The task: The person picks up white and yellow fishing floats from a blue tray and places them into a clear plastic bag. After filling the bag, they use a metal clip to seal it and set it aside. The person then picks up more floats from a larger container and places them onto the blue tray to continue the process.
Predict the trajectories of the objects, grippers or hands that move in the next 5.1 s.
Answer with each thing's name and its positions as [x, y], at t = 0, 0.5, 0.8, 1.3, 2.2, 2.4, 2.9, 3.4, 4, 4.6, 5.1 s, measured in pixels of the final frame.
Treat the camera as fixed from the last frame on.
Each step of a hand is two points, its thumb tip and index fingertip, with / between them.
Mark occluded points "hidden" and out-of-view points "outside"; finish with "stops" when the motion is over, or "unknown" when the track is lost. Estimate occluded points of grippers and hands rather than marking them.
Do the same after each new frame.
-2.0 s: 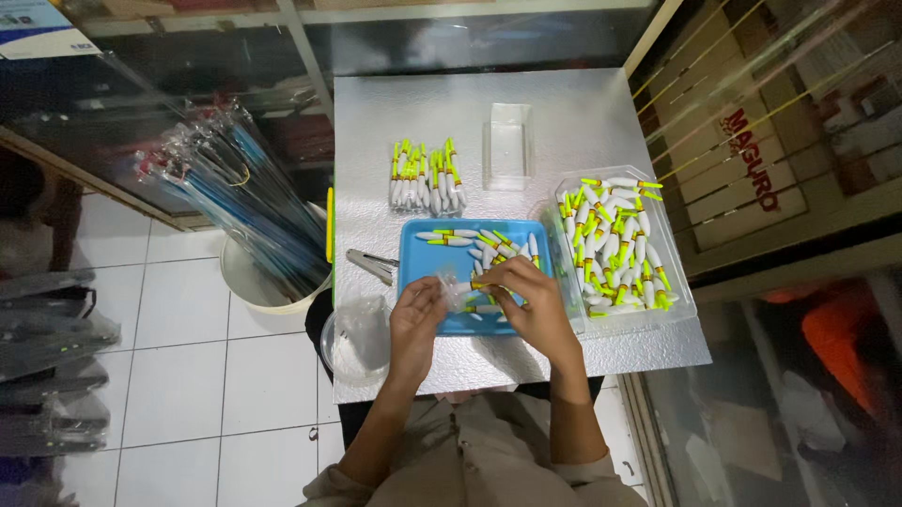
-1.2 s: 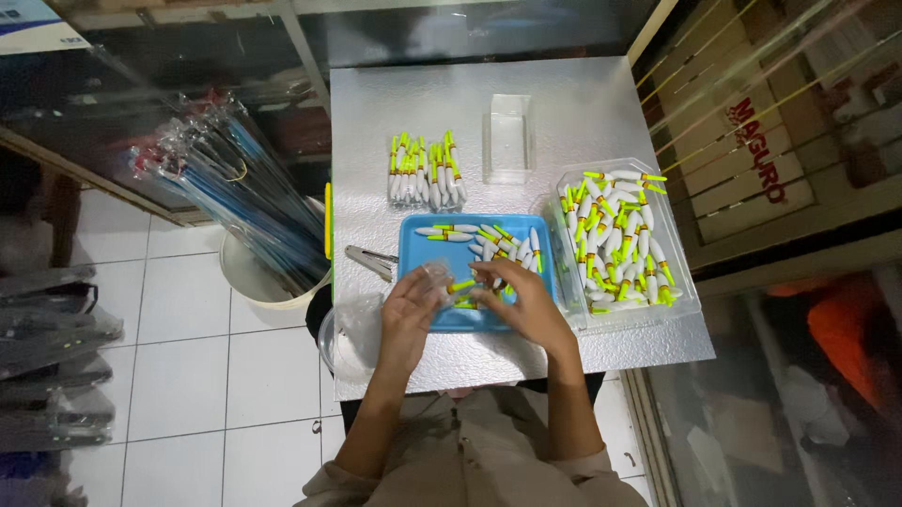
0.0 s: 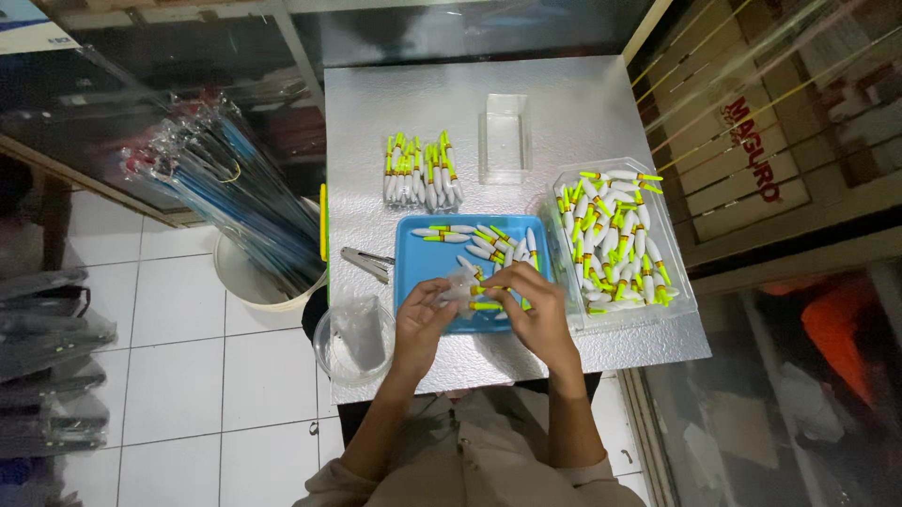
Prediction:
clear plastic bag of floats: [457, 290] [446, 291] [428, 283] [440, 289] [439, 290] [439, 291] [442, 293] [454, 302] [470, 301] [462, 305] [440, 295]
white and yellow fishing float: [469, 290] [457, 294] [439, 283] hidden hidden hidden hidden hidden hidden hidden hidden
white and yellow fishing float: [470, 309] [466, 311] [464, 311] [490, 269] [447, 280] hidden hidden hidden hidden hidden hidden
white and yellow fishing float: hidden hidden hidden hidden [509, 313] [508, 315] [503, 292] [502, 281] [481, 287] hidden hidden
left hand: [455, 304]/[445, 282] [447, 298]/[439, 283] [429, 290]/[418, 271] [436, 289]/[431, 273] [428, 288]/[429, 280] [429, 289]/[431, 281] [432, 291]/[435, 280] [446, 296]/[448, 288] [464, 301]/[462, 286] [463, 300]/[463, 283] [430, 289]/[429, 274]
right hand: [485, 287]/[479, 287] [479, 288]/[469, 280] [471, 317]/[463, 312] [505, 271]/[515, 259] [510, 300]/[504, 295] [515, 319]/[509, 308] [503, 301]/[495, 291] [495, 287]/[495, 265] [498, 288]/[489, 263] [475, 291]/[477, 250] [507, 286]/[507, 284]

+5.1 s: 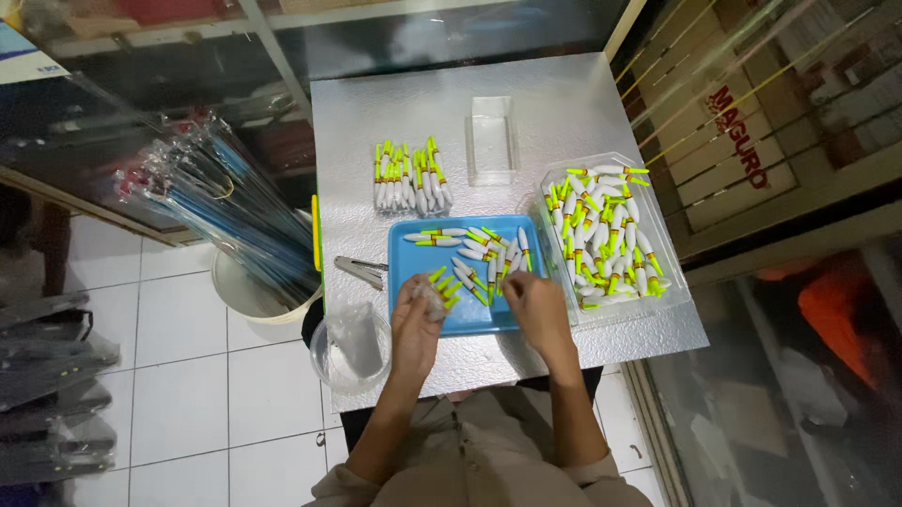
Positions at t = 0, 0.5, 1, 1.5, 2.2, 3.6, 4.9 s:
clear plastic bag of floats: [434, 299] [440, 302] [447, 307] [457, 305] [438, 297] [432, 297] [450, 307]
white and yellow fishing float: [505, 275] [501, 266] [490, 294] [465, 289] hidden hidden hidden
white and yellow fishing float: hidden hidden hidden hidden hidden [520, 285] [458, 300]
left hand: [424, 293]/[422, 279] [429, 297]/[427, 279] [440, 304]/[439, 287] [446, 301]/[446, 291] [422, 297]/[428, 282] [419, 296]/[422, 281] [442, 303]/[444, 291]
right hand: [500, 285]/[501, 284] [505, 279]/[510, 272] [511, 296]/[501, 293] [489, 284]/[476, 266] [480, 299]/[483, 297] [520, 282]/[516, 275] [474, 301]/[476, 299]

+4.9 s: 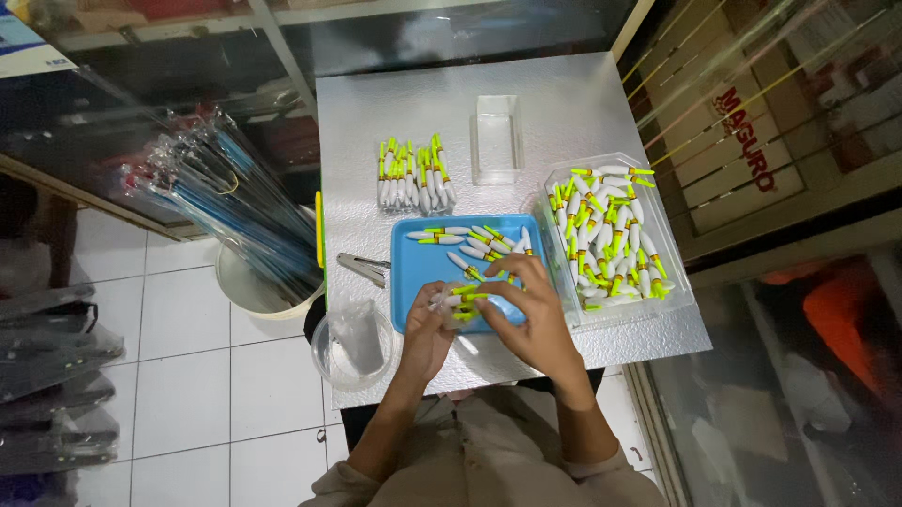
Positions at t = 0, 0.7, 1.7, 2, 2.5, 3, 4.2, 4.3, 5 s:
clear plastic bag of floats: [451, 304] [455, 304] [436, 304] [446, 307] [449, 312] [445, 311] [594, 325] [609, 332] [615, 340]
white and yellow fishing float: [464, 265] [464, 265] [470, 258] [475, 291] [453, 304] hidden hidden hidden hidden
left hand: [443, 300]/[445, 288] [451, 300]/[450, 289] [419, 295]/[426, 282] [433, 301]/[436, 288] [444, 304]/[445, 296] [429, 301]/[436, 296] [576, 306]/[582, 303] [589, 311]/[597, 309] [607, 320]/[613, 320]
right hand: [475, 299]/[477, 296] [466, 294]/[462, 288] [484, 267]/[483, 260] [503, 291]/[496, 291] [472, 304]/[466, 311] [467, 327]/[468, 306] [628, 338]/[626, 331] [644, 346]/[640, 343] [662, 364]/[700, 339]

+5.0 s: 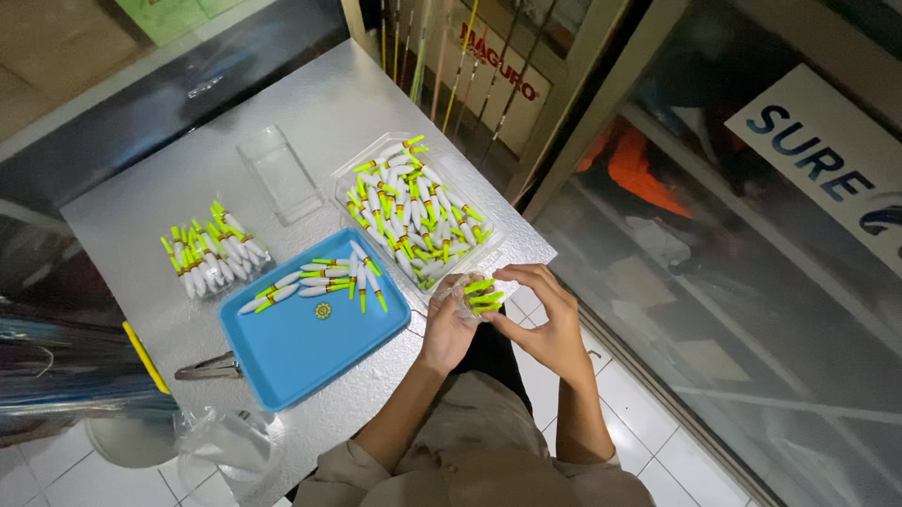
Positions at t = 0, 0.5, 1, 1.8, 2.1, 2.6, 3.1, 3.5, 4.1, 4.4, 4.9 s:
clear plastic bag of floats: [474, 299] [476, 301] [390, 308] [333, 293] [358, 296] [380, 308] [384, 312] [340, 322] [328, 330] stops
white and yellow fishing float: [362, 284] [362, 284] [362, 284] [372, 288] [387, 273] [389, 295] [351, 307] hidden hidden hidden hidden
left hand: [457, 286]/[464, 283] [464, 291]/[469, 285] [376, 300]/[374, 290] [313, 292]/[316, 273] [345, 297]/[339, 284] [373, 302]/[371, 289] [378, 302]/[377, 292] [314, 317]/[328, 304] [305, 326]/[313, 323] [304, 329]/[311, 327] [294, 325]/[315, 317]
right hand: [486, 312]/[498, 275] [493, 293]/[488, 287] [450, 294]/[444, 284] [390, 311]/[389, 305] [415, 289]/[411, 283] [426, 288]/[423, 281] [387, 303]/[381, 306] [383, 289]/[373, 282] [367, 292]/[360, 293] [360, 303]/[355, 305] [355, 298]/[361, 235]

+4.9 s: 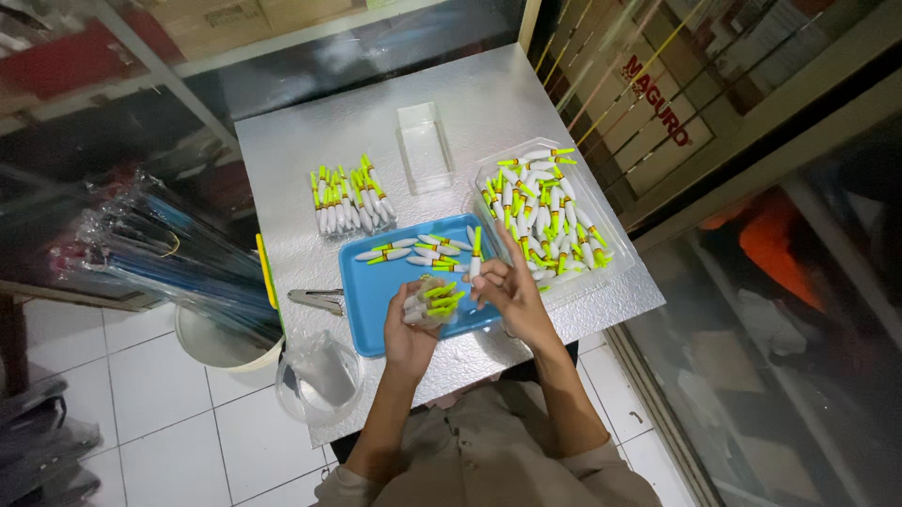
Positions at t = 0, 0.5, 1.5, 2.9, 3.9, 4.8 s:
clear plastic bag of floats: [433, 303] [436, 302] [416, 312] [426, 326] [425, 322] [417, 323]
white and yellow fishing float: [475, 262] [464, 291] hidden hidden hidden hidden
white and yellow fishing float: hidden [453, 268] [452, 268] [434, 311] hidden hidden
left hand: [402, 286]/[421, 285] [406, 286]/[427, 285] [396, 289]/[409, 292] [400, 294]/[415, 308] [405, 294]/[423, 296] [393, 294]/[410, 303]
right hand: [477, 281]/[500, 225] [475, 285]/[482, 272] [468, 284]/[457, 277] [441, 314]/[448, 304] [438, 306]/[431, 303] [473, 255]/[472, 252]

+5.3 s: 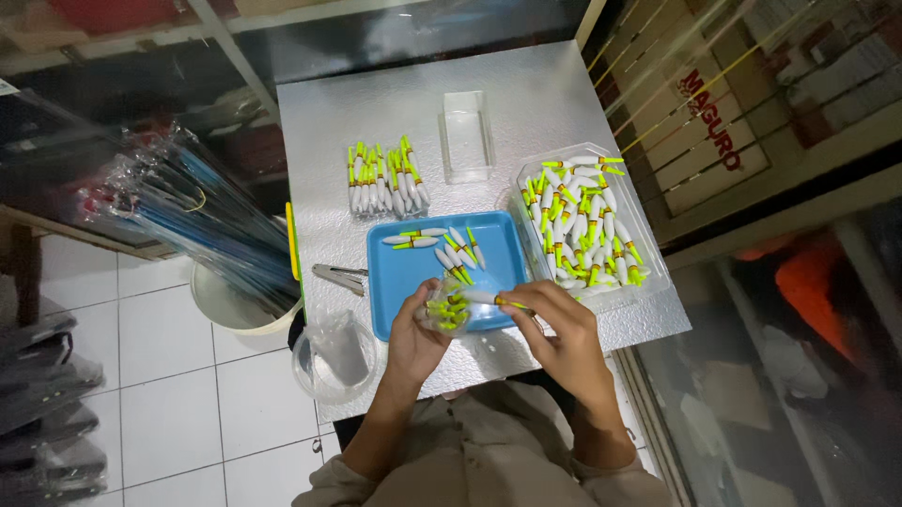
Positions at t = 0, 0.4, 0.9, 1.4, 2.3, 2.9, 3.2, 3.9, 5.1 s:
clear plastic bag of floats: [445, 308] [453, 317] [445, 314] [430, 310] [441, 321] [441, 323] [450, 325] [452, 323] [462, 327]
white and yellow fishing float: [495, 299] [467, 303] hidden hidden hidden hidden hidden hidden hidden
white and yellow fishing float: [475, 246] [475, 246] [475, 246] [471, 237] [484, 312] [485, 313] [463, 317] hidden hidden
left hand: [424, 286]/[437, 283] [438, 288]/[452, 293] [426, 286]/[445, 287] [410, 292]/[428, 286] [415, 287]/[439, 290] [414, 288]/[438, 294] [419, 292]/[450, 298] [435, 293]/[441, 287] [448, 303]/[448, 298]
right hand: [506, 307]/[495, 300] [471, 310]/[473, 303] [470, 289]/[458, 273] [477, 248]/[478, 239] [483, 320]/[512, 293] [487, 315]/[500, 306] [470, 321]/[474, 312] [466, 319]/[451, 308] [481, 316]/[479, 314]

